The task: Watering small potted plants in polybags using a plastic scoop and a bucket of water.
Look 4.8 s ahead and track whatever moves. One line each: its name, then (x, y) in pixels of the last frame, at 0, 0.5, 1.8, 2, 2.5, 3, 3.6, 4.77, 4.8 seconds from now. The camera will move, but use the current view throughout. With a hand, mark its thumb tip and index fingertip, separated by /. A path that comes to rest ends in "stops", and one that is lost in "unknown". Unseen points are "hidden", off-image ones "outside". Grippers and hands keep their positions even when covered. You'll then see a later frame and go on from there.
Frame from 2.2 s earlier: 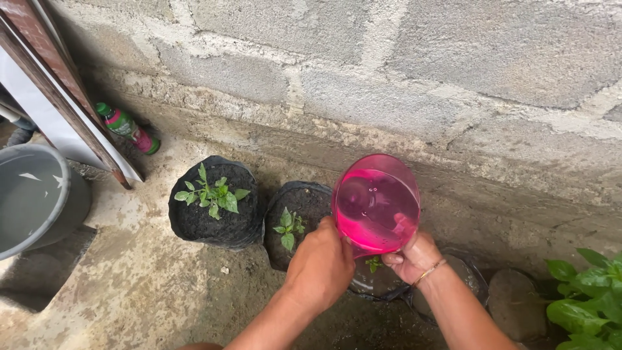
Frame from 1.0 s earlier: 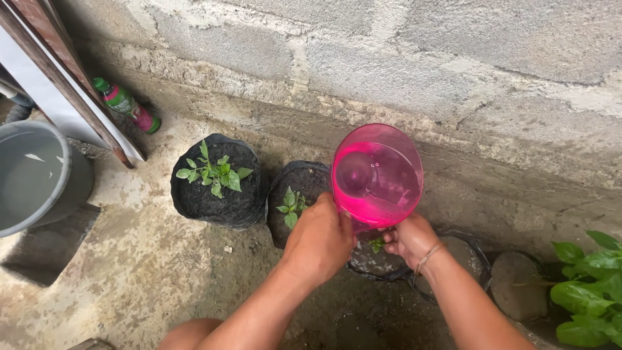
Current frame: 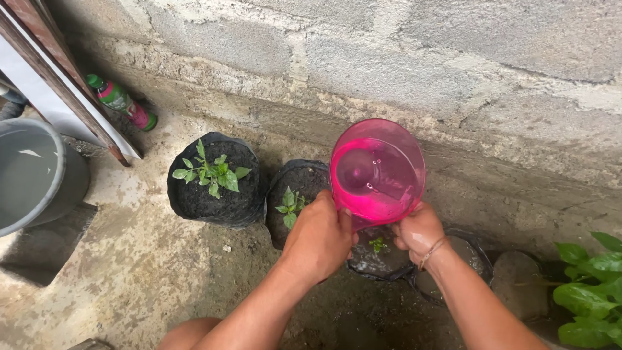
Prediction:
pink translucent plastic scoop: (377, 174) (387, 179) (393, 191) (380, 189) (374, 189) (379, 182) stops
left hand: (349, 208)/(340, 216) (358, 213)/(348, 215) (363, 225)/(351, 223) (348, 223)/(336, 218) (341, 223)/(330, 219) (350, 214)/(343, 218) (348, 215)/(343, 223) stops
right hand: (392, 214)/(389, 207) (417, 202)/(412, 210) (410, 203)/(410, 218) (389, 213)/(390, 217) (386, 205)/(383, 211) (385, 227)/(377, 217) (396, 247)/(384, 237) (399, 255)/(400, 249) (400, 254)/(400, 249)

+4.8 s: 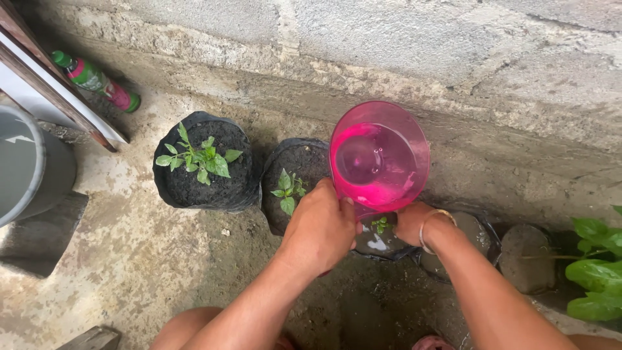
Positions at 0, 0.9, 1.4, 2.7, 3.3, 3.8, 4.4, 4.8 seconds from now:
left hand: (347, 199)/(344, 205) (353, 196)/(347, 203) (348, 195)/(342, 205) (345, 198)/(332, 199) (345, 198)/(333, 202) (347, 196)/(337, 204) stops
right hand: (401, 229)/(402, 223) (399, 230)/(394, 212) (393, 223)/(393, 209) (381, 226)/(382, 215) (372, 230)/(376, 223) (370, 233)/(365, 231) (378, 238)/(365, 232) (378, 241)/(365, 234)

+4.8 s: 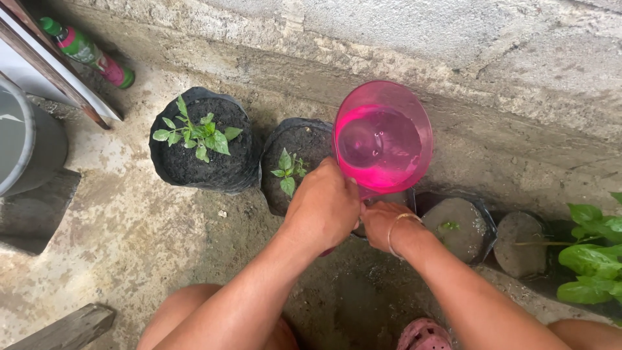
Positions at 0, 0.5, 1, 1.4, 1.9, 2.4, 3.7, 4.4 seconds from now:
right hand: (378, 225)/(364, 218) (381, 233)/(368, 224) (387, 230)/(362, 221) (391, 230)/(363, 220) (391, 235)/(367, 229) (407, 208)/(410, 202) (403, 224)/(398, 204) (398, 225)/(396, 209)

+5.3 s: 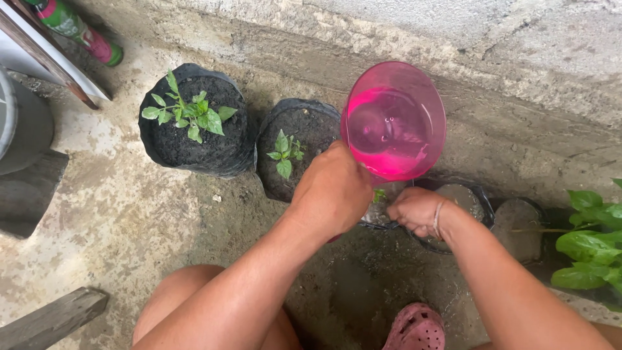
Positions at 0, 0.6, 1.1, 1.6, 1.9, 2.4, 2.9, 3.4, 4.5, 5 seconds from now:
left hand: (361, 172)/(345, 166) (361, 170)/(346, 165) (359, 173)/(347, 165) (361, 174)/(350, 169) (358, 170)/(346, 166) (358, 174)/(344, 170) (360, 177)/(345, 167) (352, 176)/(343, 175) (358, 186)/(341, 178) (362, 186)/(340, 173)
right hand: (392, 219)/(402, 218) (383, 223)/(397, 220) (390, 207)/(398, 211) (387, 232)/(371, 223) (389, 231)/(375, 223) (382, 236)/(367, 218) (378, 236)/(361, 214) (367, 225)/(354, 220) (391, 204)/(389, 186) (394, 210)/(390, 191)

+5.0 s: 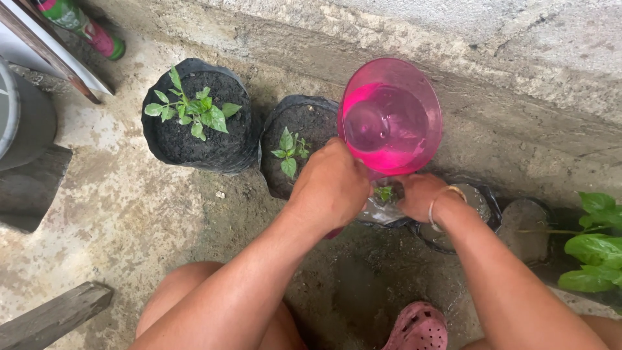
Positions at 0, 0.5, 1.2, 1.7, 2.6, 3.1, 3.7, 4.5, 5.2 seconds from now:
left hand: (368, 182)/(345, 168) (365, 178)/(350, 173) (368, 184)/(351, 178) (363, 172)/(346, 163) (362, 168)/(370, 182) (361, 166)/(363, 180) (360, 160)/(364, 180) (368, 166)/(367, 184) (367, 168)/(365, 185)
right hand: (399, 206)/(395, 187) (412, 206)/(406, 190) (411, 198)/(415, 192) (421, 209)/(419, 189) (398, 219)/(412, 211) (392, 235)/(400, 232) (369, 215)/(379, 214) (399, 202)/(394, 197) (396, 213)/(390, 202)

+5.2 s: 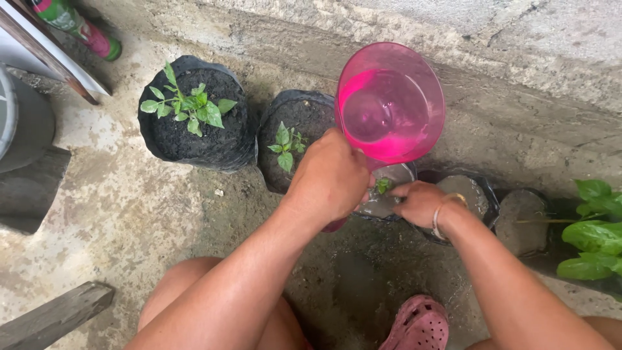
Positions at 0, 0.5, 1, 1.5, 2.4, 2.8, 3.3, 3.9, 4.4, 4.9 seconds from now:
pink translucent plastic scoop: (389, 106) (387, 106) (373, 105) (362, 102) (352, 103) (361, 105) (361, 106) (371, 106) (379, 106) (385, 107)
left hand: (364, 162)/(363, 179) (362, 164)/(364, 182) (347, 160)/(352, 179) (339, 158)/(343, 175) (328, 148)/(332, 170) (338, 155)/(326, 163) (337, 150)/(338, 174) (342, 156)/(337, 163) (352, 158)/(351, 174) (357, 156)/(359, 176)
right hand: (396, 208)/(390, 198) (394, 186)/(390, 175) (387, 151)/(388, 161) (367, 168)/(370, 171) (341, 186)/(353, 197) (343, 192)/(350, 200) (343, 201)/(345, 205) (370, 220)/(350, 201) (384, 219)/(357, 202) (390, 226)/(370, 206)

